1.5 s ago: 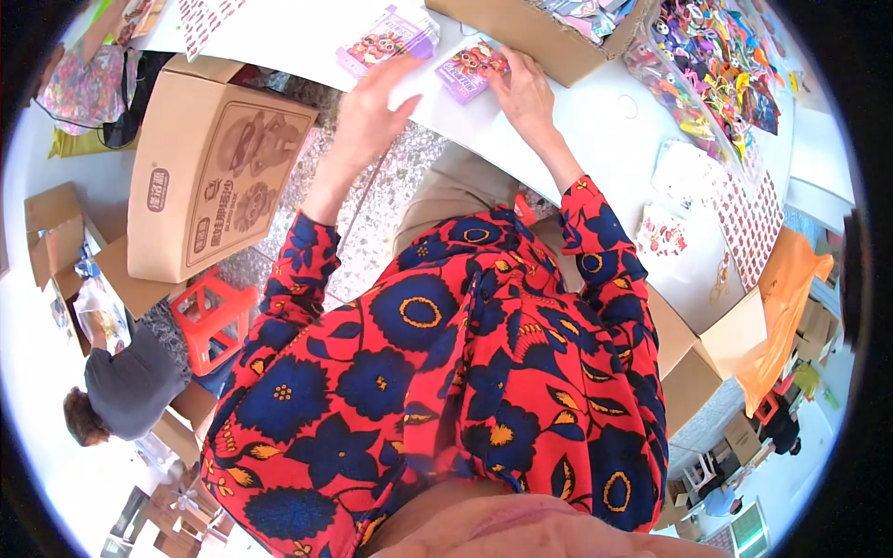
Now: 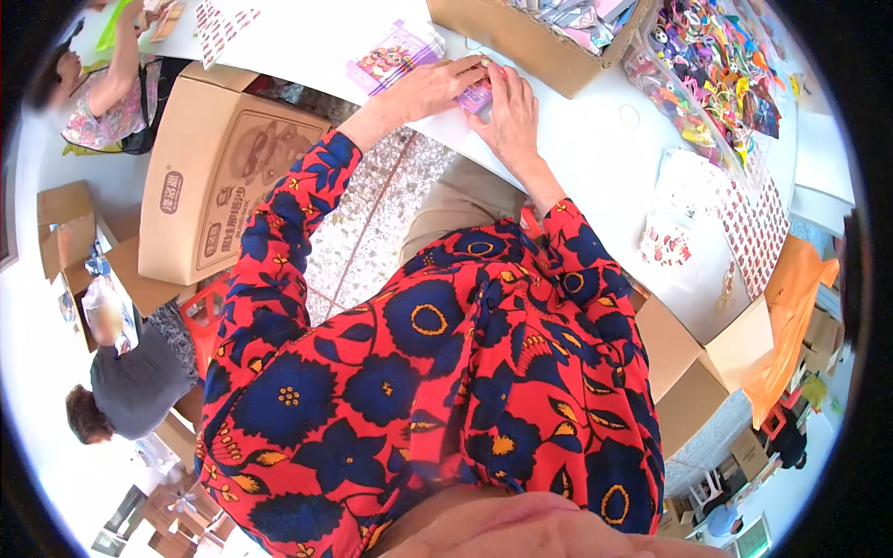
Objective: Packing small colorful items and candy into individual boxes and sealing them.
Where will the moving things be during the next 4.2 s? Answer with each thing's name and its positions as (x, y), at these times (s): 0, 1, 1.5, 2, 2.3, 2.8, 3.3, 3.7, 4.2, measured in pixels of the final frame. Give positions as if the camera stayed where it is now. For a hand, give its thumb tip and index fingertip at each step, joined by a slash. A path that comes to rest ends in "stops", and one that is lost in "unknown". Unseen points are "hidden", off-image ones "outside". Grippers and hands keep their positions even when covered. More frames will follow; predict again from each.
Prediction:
purple cartoon box: (389, 59) (399, 53) (481, 66) (538, 97) (542, 107) (541, 116) (550, 125) (552, 131) (542, 119)
left hand: (455, 101)/(483, 69) (412, 63)/(375, 12) (495, 90)/(463, 46) (546, 117)/(533, 53) (545, 127)/(533, 70) (552, 135)/(524, 53) (557, 149)/(538, 69) (563, 161)/(539, 72) (554, 140)/(537, 67)
right hand: (467, 115)/(490, 67) (513, 139)/(519, 110) (522, 111)/(541, 69) (547, 115)/(570, 83) (548, 125)/(570, 97) (559, 123)/(558, 84) (580, 114)/(567, 89) (581, 115)/(574, 97) (575, 112)/(563, 93)

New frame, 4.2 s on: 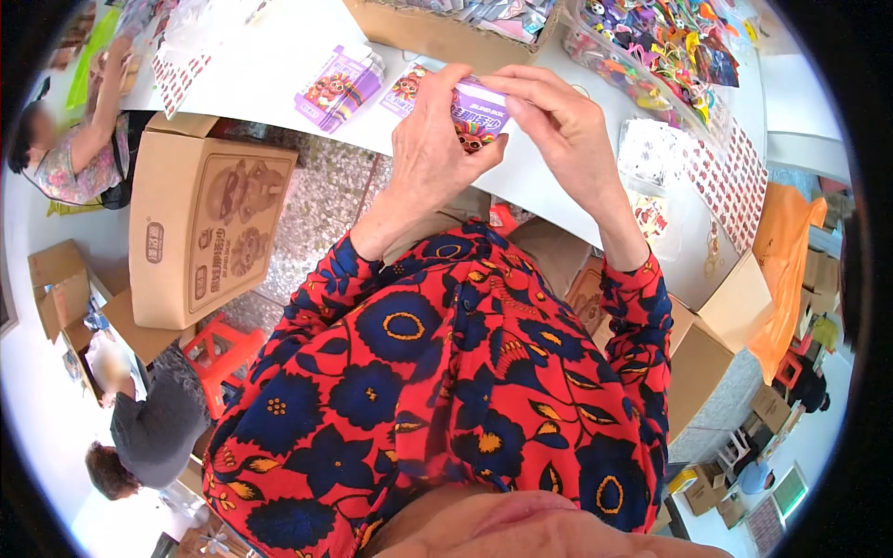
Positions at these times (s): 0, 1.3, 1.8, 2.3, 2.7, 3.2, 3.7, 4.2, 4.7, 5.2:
purple cartoon box: (477, 119) (504, 181) (490, 234) (502, 211) (507, 219) (533, 135) (524, 126) (457, 100) (426, 93) (437, 91)
left hand: (495, 136)/(462, 69) (503, 163)/(497, 129) (488, 221)/(493, 198) (497, 186)/(495, 153) (504, 163)/(511, 152) (532, 160)/(538, 133) (524, 156)/(528, 126) (471, 127)/(469, 98) (439, 115)/(439, 92) (448, 117)/(444, 90)
right hand: (506, 105)/(490, 89) (530, 153)/(521, 125) (513, 214)/(507, 196) (531, 198)/(533, 164) (538, 203)/(522, 184) (530, 163)/(537, 127) (532, 139)/(544, 125) outside outside outside

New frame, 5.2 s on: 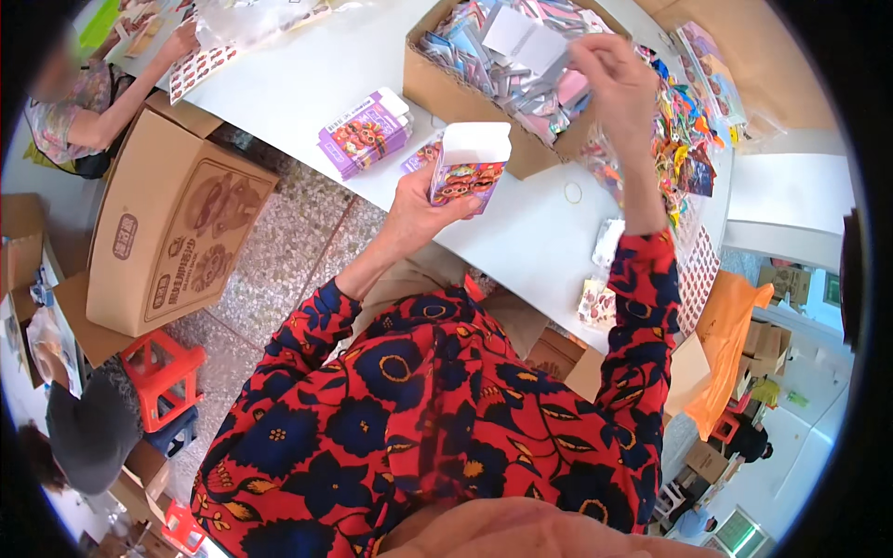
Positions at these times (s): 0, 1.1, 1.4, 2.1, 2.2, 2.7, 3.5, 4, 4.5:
purple cartoon box: (469, 173) (510, 221) (512, 220) (521, 215) (520, 215) (536, 211) (551, 209) (566, 219) (562, 220)
pink rubber toy: hidden hidden hidden hidden hidden hidden (674, 155) (632, 182) hidden
left hand: (474, 201)/(473, 172) (519, 243)/(523, 213) (522, 250)/(524, 226) (520, 241)/(527, 216) (519, 239)/(528, 215) (536, 237)/(540, 209) (551, 233)/(553, 210) (564, 245)/(567, 219) (562, 246)/(565, 223)
right hand: (574, 53)/(574, 49) (570, 236)/(568, 223) (547, 241)/(540, 212) (648, 165)/(645, 153) (646, 163)/(640, 154) (675, 151)/(677, 146) (678, 163)/(675, 154) (641, 191)/(642, 175) (639, 189)/(641, 169)

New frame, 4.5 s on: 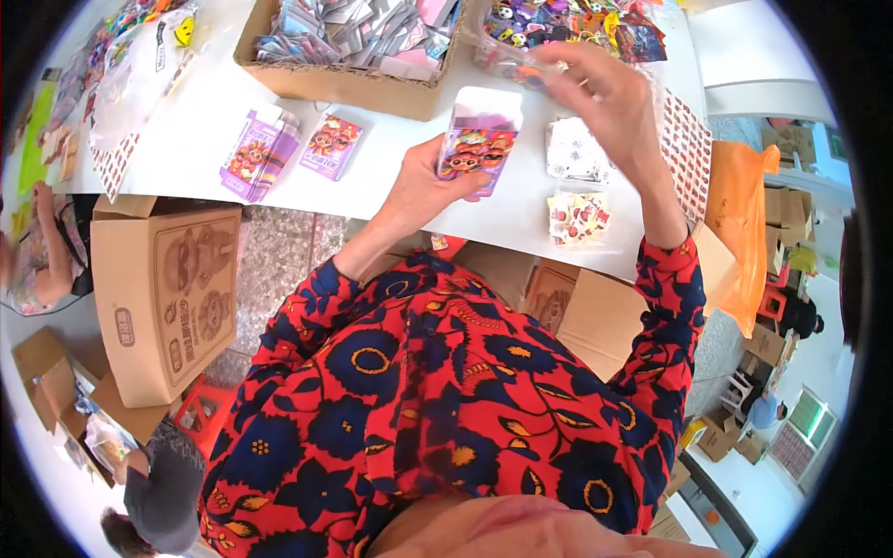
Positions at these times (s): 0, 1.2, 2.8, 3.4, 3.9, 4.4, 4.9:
purple cartoon box: (477, 148) (475, 149) (437, 168) (447, 173) (452, 178) (457, 184) (482, 199)
small white sticker: hidden hidden hidden hidden hidden (580, 156) (612, 152)
left hand: (486, 177)/(485, 150) (480, 181)/(480, 147) (450, 199)/(449, 165) (459, 197)/(459, 167) (464, 206)/(462, 176) (468, 211)/(466, 180) (486, 224)/(486, 188)
right hand: (547, 77)/(539, 52) (634, 46)/(632, 46) (473, 199)/(439, 168) (597, 168)/(601, 157) (572, 157)/(582, 153) (571, 157)/(577, 154) (610, 160)/(619, 147)

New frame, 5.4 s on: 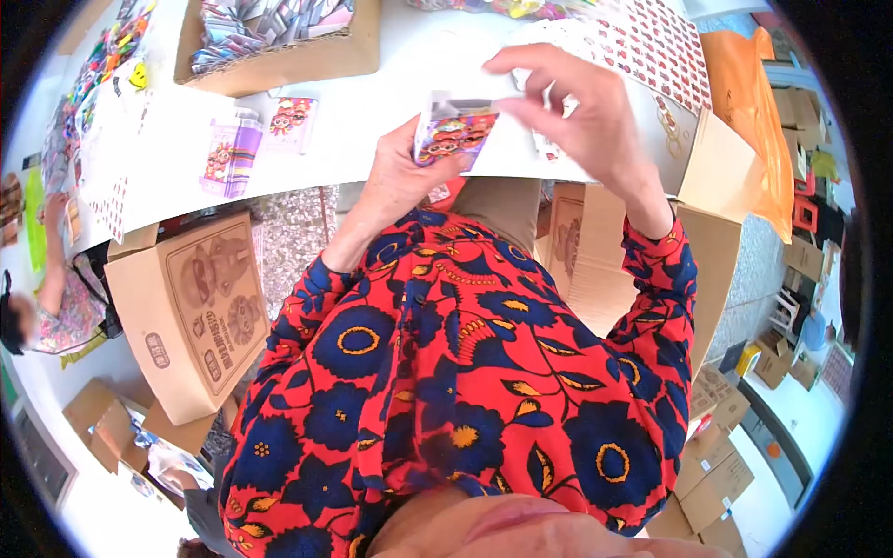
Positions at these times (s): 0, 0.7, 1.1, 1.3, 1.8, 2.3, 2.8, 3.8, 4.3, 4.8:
purple cartoon box: (455, 133) (445, 135) (460, 137) (456, 133) (438, 142) (431, 123) (423, 122) (412, 138) (408, 155) (414, 154)
small red sticker: hidden (566, 129) (556, 76) (484, 104) hidden hidden hidden hidden hidden hidden
left hand: (464, 159)/(460, 128) (458, 157)/(453, 123) (466, 159)/(462, 126) (464, 157)/(458, 124) (458, 159)/(455, 131) (449, 146)/(441, 111) (438, 141)/(404, 85) (412, 158)/(353, 89) (409, 170)/(380, 116) (423, 171)/(381, 102)
right hand: (506, 98)/(498, 78) (565, 132)/(558, 126) (586, 77)/(585, 68) (515, 105)/(500, 95) (469, 138)/(444, 126) (477, 124)/(483, 61) (447, 116)/(445, 73) (441, 130)/(423, 90) (431, 144)/(407, 117) (444, 112)/(415, 109)

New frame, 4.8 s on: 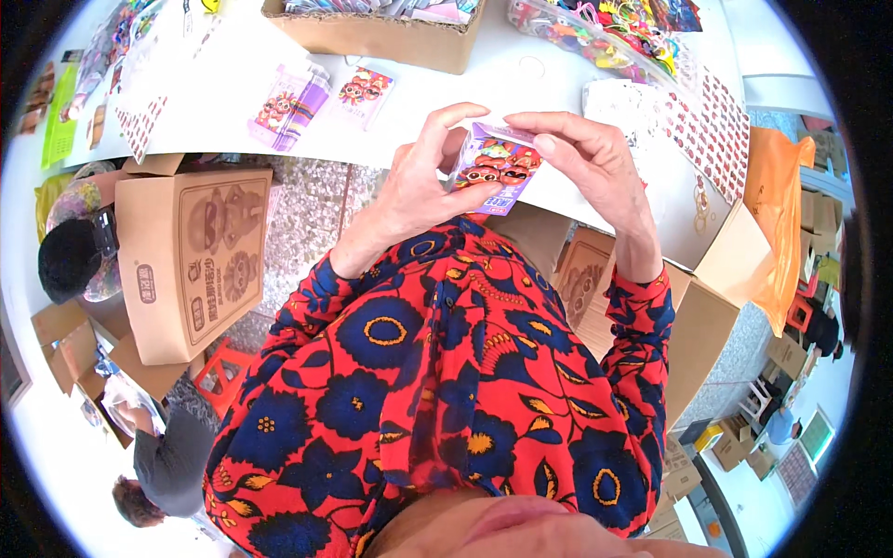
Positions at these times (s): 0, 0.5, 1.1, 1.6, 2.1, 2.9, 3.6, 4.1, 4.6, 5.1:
purple cartoon box: (494, 169) (495, 179) (491, 201) (468, 244) (464, 254) (459, 259) (455, 251) (423, 151) (367, 88) (359, 74)
left hand: (492, 187)/(476, 110) (492, 197)/(475, 123) (490, 222)/(486, 133) (469, 255)/(466, 201) (457, 223)/(461, 215) (442, 227)/(448, 222) (427, 241)/(435, 226) (432, 190)/(401, 122) (372, 115)/(347, 74) (387, 98)/(341, 65)
right hand: (537, 141)/(509, 128) (525, 151)/(511, 131) (525, 167)/(515, 162) (499, 220)/(483, 206) (497, 227)/(484, 218) (486, 236)/(467, 223) (487, 239)/(475, 222) (459, 138)/(455, 125) (422, 109)/(416, 96) (440, 131)/(431, 124)

